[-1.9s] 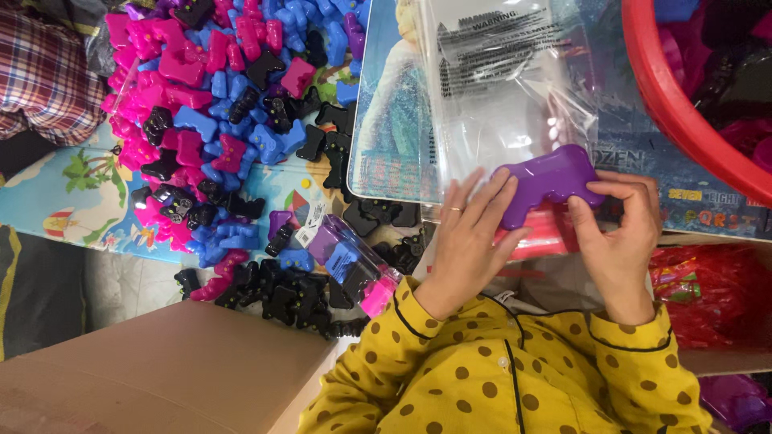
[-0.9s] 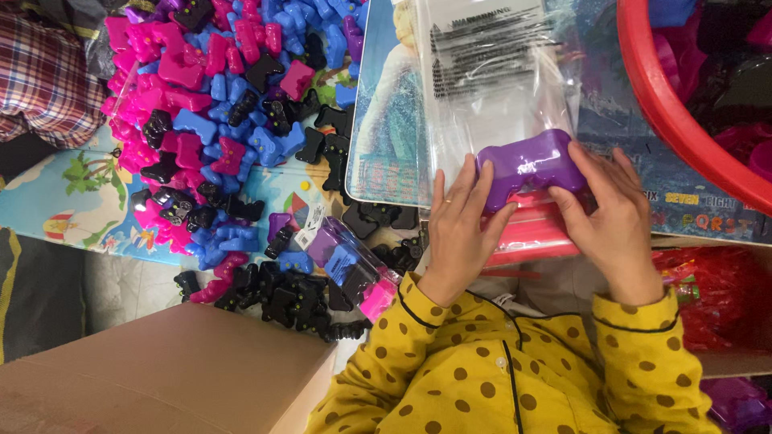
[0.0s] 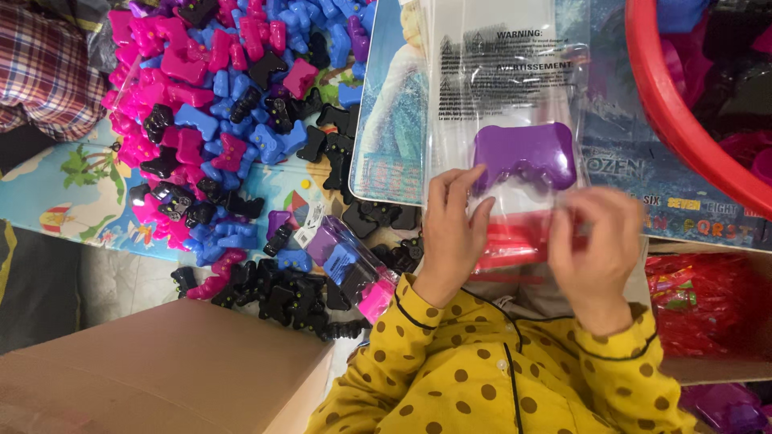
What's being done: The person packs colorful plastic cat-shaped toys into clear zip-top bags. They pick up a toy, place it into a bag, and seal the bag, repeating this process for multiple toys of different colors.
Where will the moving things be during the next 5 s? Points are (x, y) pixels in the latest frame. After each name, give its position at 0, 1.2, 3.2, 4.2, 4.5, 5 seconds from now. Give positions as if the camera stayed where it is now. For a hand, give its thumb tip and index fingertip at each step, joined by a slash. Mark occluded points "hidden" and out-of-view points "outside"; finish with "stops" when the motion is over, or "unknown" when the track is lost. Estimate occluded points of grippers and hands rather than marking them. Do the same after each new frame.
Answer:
purple controller-shaped plastic toy: (523, 154) (531, 132) (529, 125) stops
clear plastic bag with warning text and red strip: (525, 106) (529, 99) (528, 86) stops
left hand: (486, 202)/(478, 170) (488, 214)/(496, 168) outside (430, 274)/(433, 266) (404, 232)/(382, 213) (392, 170)/(362, 146)
right hand: (550, 209)/(558, 194) (509, 214)/(517, 163) (504, 233)/(504, 202) (418, 286)/(402, 267) (414, 255)/(396, 232) (434, 210)/(407, 170)

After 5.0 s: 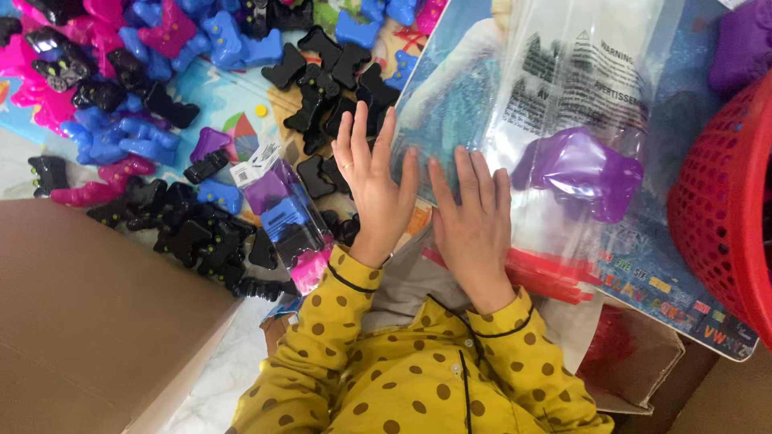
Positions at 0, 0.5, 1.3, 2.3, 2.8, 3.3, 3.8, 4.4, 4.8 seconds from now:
pink toy top half with yellow buttons: hidden outside outside outside outside (628, 230) (563, 248) (567, 266) (571, 264)
pink hollow toy bottom half: hidden outside outside outside outside (694, 274) (665, 282) (664, 290) (670, 315)
left hand: (411, 153)/(392, 113) (506, 206)/(528, 160) (593, 259)/(634, 213) outside outside (588, 272)/(609, 288) (532, 303)/(559, 331) (526, 316)/(553, 356) (525, 244)/(519, 229)
right hand: (437, 211)/(433, 161) (501, 258)/(511, 227) (689, 340)/(706, 325) outside outside (649, 333)/(678, 344) (606, 329)/(653, 330) (608, 337)/(676, 336) (700, 382)/(663, 338)

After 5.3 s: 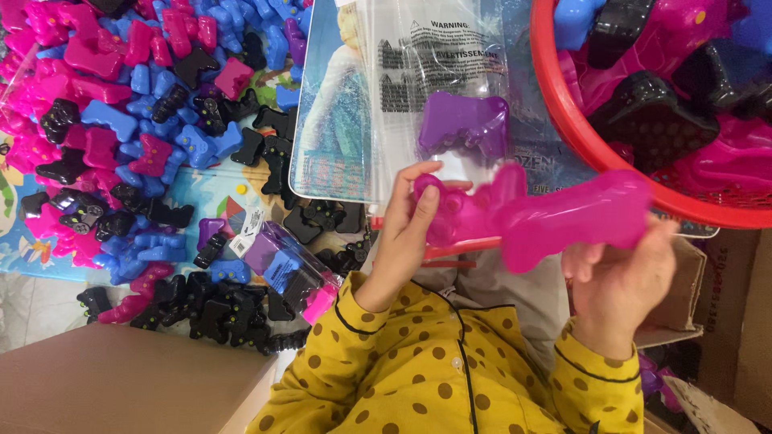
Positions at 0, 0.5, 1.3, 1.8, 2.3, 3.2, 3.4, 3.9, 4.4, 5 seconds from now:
pink toy top half with yellow buttons: (468, 207) (439, 236) (454, 244) (461, 226) (467, 229) (467, 238) (476, 255) (480, 259) (466, 265) (450, 220)
pink hollow toy bottom half: (573, 219) (476, 250) (486, 248) (484, 225) (492, 228) (484, 242) (492, 261) (493, 264) (477, 271) (454, 211)
left hand: (434, 189)/(443, 165) (442, 190)/(471, 184) (464, 235)/(476, 195) (459, 234)/(451, 172) (469, 257)/(456, 175) (516, 302)/(468, 196) (512, 290)/(481, 217) (508, 284)/(483, 255) (493, 274)/(461, 232) (421, 238)/(419, 173)
right hand: (681, 234)/(608, 235) (516, 183)/(493, 203) (539, 175)/(514, 187) (490, 227)/(499, 176) (497, 253)/(513, 198) (523, 291)/(511, 224) (539, 280)/(532, 207) (515, 273)/(514, 221) (512, 272)/(501, 216) (482, 259)/(505, 209)

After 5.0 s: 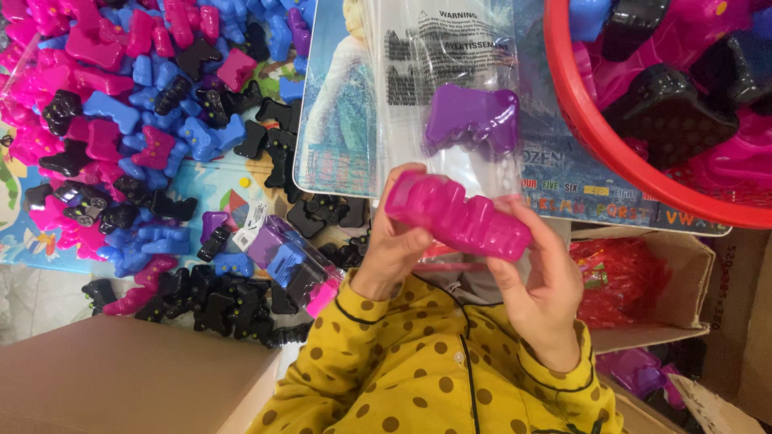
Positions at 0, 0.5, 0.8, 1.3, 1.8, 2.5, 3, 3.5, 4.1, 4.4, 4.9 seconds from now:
pink toy top half with yellow buttons: (458, 217) (478, 231) (477, 236) (469, 230) (468, 236) (485, 234) (480, 206) (481, 208) (568, 184) (558, 171) (571, 173)
pink hollow toy bottom half: (462, 209) (482, 221) (481, 227) (469, 242) (468, 246) (491, 231) (481, 201) (481, 203) (568, 179) (559, 166) (571, 168)
left hand: (428, 235)/(426, 169) (445, 253)/(436, 196) (448, 259)/(432, 204) (445, 270)/(431, 199) (452, 278)/(445, 236) (447, 242)/(448, 201) (432, 201)/(430, 183) (444, 219)/(430, 207) (469, 215)/(458, 167) (440, 186)/(434, 155) (445, 192)/(450, 173)
right hand: (490, 257)/(514, 206) (501, 267)/(524, 215) (500, 269)/(524, 224) (492, 267)/(512, 234) (487, 276)/(500, 230) (463, 275)/(508, 219) (495, 253)/(529, 182) (474, 265)/(537, 184) (549, 218)/(607, 185) (554, 204)/(607, 171) (532, 203)/(569, 185)

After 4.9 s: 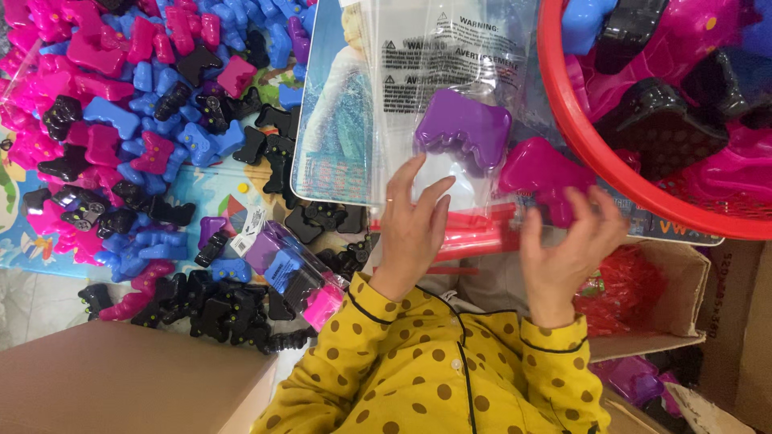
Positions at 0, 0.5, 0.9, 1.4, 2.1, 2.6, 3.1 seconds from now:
purple controller-shaped plastic toy: (464, 127) (464, 127) (464, 127) (468, 120) (470, 115) (469, 109) (464, 110)
left hand: (441, 200)/(446, 181) (450, 208)/(460, 199) (468, 211)/(479, 165) (477, 196)/(488, 154) (483, 193)/(490, 153) (489, 191)/(488, 138) (485, 199)/(485, 148)
right hand: (527, 211)/(564, 193) (475, 203)/(507, 160) (494, 185)/(503, 155) (498, 181)/(496, 163) (482, 184)/(476, 162) (462, 191)/(447, 175) (486, 193)/(487, 173)

